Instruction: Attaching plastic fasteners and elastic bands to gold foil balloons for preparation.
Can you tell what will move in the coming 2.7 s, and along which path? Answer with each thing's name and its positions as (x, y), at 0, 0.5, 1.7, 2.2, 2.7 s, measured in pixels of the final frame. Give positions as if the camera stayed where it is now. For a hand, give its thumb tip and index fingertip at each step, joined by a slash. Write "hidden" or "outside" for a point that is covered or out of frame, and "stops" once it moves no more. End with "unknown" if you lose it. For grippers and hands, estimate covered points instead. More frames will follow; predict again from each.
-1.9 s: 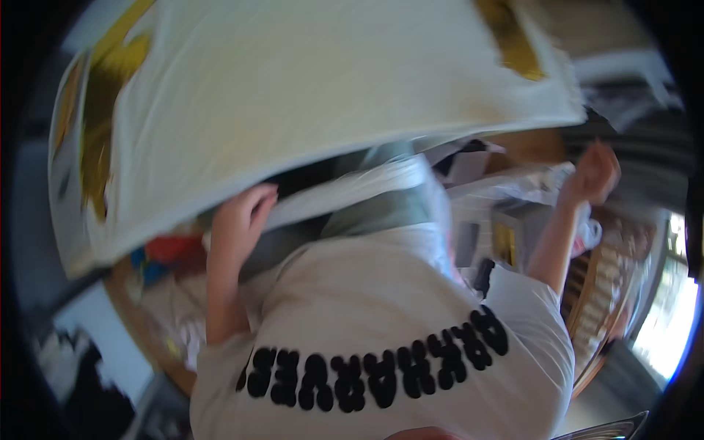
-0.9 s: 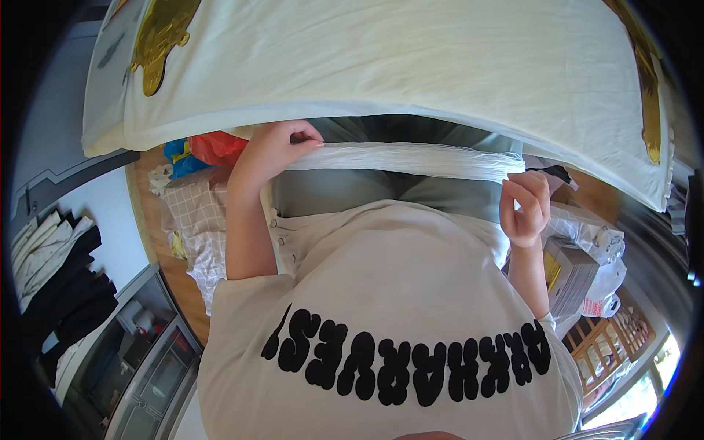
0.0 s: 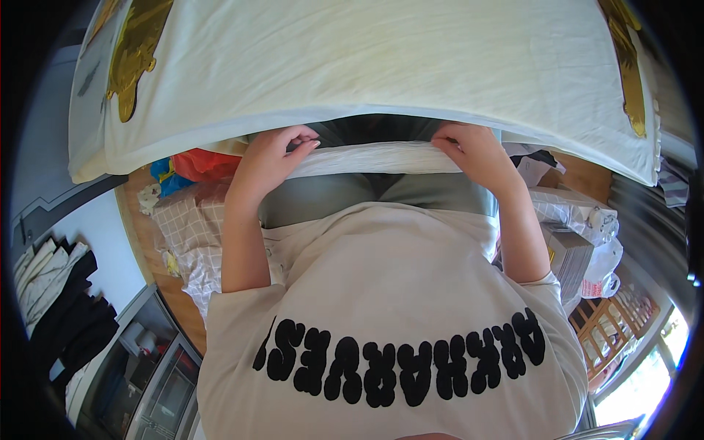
thin white elastic string: hidden (407, 139) (370, 147) (372, 148) (336, 154)
left hand: (314, 143)/(311, 137) (359, 134)/(358, 127) (331, 160)/(327, 157) stops
right hand: (444, 140)/(442, 135) (443, 134)/(441, 128) (435, 143)/(432, 137) (430, 146)/(424, 139) (365, 162)/(356, 149)

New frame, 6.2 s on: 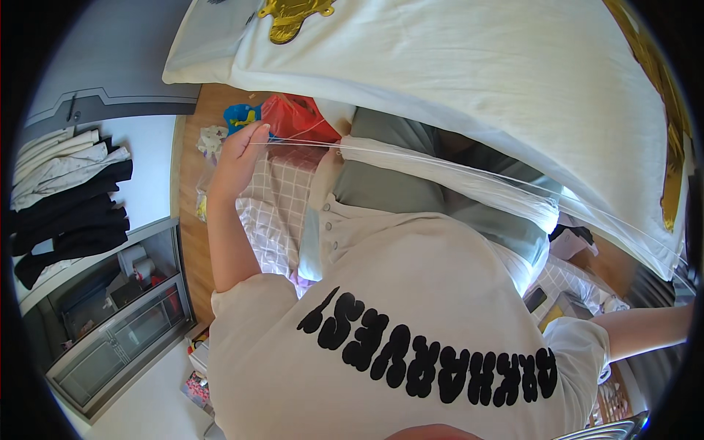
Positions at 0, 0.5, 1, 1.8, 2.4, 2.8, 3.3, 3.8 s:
thin white elastic string: (456, 167) (501, 233) (496, 209) (512, 216) (503, 197) (487, 199) (468, 209) (459, 194)
left hand: (267, 129)/(267, 138) (269, 187)/(267, 187) (457, 227)/(474, 192) (507, 217)/(505, 218) (497, 184)/(496, 199) (482, 190)/(489, 193) (456, 184)/(447, 203) (426, 188)/(448, 190)

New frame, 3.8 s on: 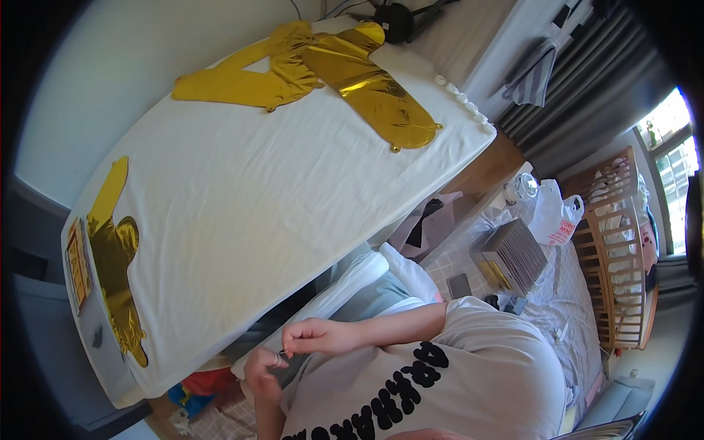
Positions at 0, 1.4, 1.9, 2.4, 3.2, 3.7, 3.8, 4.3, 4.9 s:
thin white elastic string: (278, 356) (267, 364) (251, 351) (273, 367) (272, 340) (288, 344) (285, 341) (281, 329) (280, 327)
left hand: (258, 376)/(276, 358) (251, 387)/(266, 371) (242, 359)/(259, 349) (257, 375)/(265, 362) (285, 359)/(276, 344) (292, 356)/(286, 349) (291, 352)/(284, 345) (286, 343)/(287, 328) (283, 334)/(289, 326)
right hand: (290, 347)/(296, 356) (288, 362)/(295, 370) (286, 358)/(292, 364) (282, 345)/(288, 355) (287, 344)/(292, 350) (290, 338)/(291, 337) (289, 335)/(289, 332) (294, 335)/(291, 331) (298, 327)/(291, 320)

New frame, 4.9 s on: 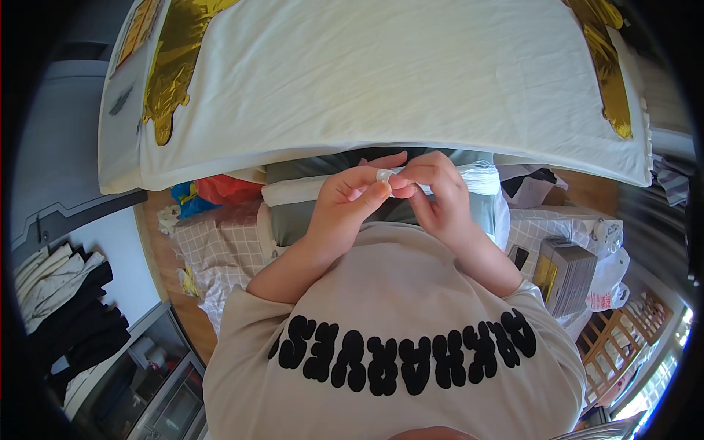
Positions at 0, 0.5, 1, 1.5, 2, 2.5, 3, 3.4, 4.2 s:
thin white elastic string: (384, 177) (394, 196) (396, 208) (397, 209) (387, 210) (378, 211) (389, 210) (524, 174) (628, 89)
left hand: (385, 188)/(398, 183) (399, 208)/(400, 200) (398, 216)/(397, 206) (391, 221)/(393, 212) (389, 228)/(387, 218) (375, 219)/(347, 199) (381, 209)/(362, 192) (365, 188)/(360, 176) (361, 180)/(359, 180)
right hand: (398, 189)/(405, 177) (413, 178)/(406, 173) (413, 208)/(390, 191) (405, 219)/(408, 205) (402, 220)/(408, 212) (399, 217)/(386, 194) (404, 214)/(394, 203) (546, 178)/(551, 162) (633, 90)/(635, 90)

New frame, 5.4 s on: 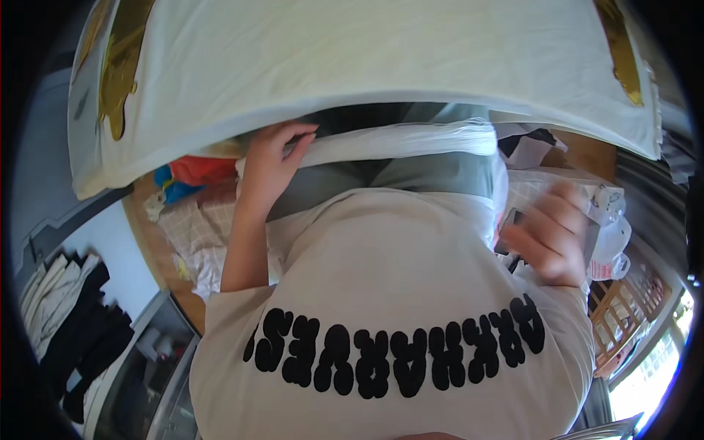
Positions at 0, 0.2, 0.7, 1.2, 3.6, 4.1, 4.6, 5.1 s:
thin white elastic string: hidden hidden (391, 128) (381, 135) (366, 177) (320, 185) (336, 177) (354, 169)
left hand: (311, 138)/(311, 129) (329, 130)/(331, 125) (368, 141)/(366, 135) (368, 141)/(363, 141) (176, 209)/(183, 226) (274, 196)/(257, 172) (336, 191)/(340, 191) (344, 180)/(344, 196)
right hand: (526, 195)/(535, 195) (426, 144)/(423, 140) (425, 132)/(420, 126) (407, 132)/(404, 123) unknown

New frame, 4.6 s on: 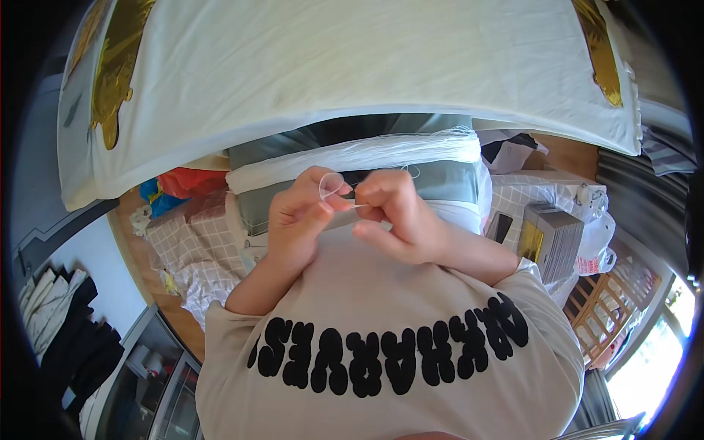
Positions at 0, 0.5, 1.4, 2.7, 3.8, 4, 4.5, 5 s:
thin white elastic string: (339, 192) (353, 184) (346, 191) (326, 225) (346, 185) (358, 245) (358, 238) (353, 211)
left hand: (339, 207)/(341, 207) (343, 195)/(342, 211) (315, 171)/(330, 192) (291, 206)/(332, 224) (343, 291)/(334, 188) (293, 313)/(353, 245) (322, 303)/(353, 250) (353, 278)/(347, 227)
right hand: (357, 242)/(360, 197) (371, 162)/(367, 185) (364, 174)/(362, 188) (368, 193)/(368, 212) (375, 232)/(381, 244) (386, 231)/(386, 243) (374, 231)/(376, 242) (385, 221)/(387, 235)

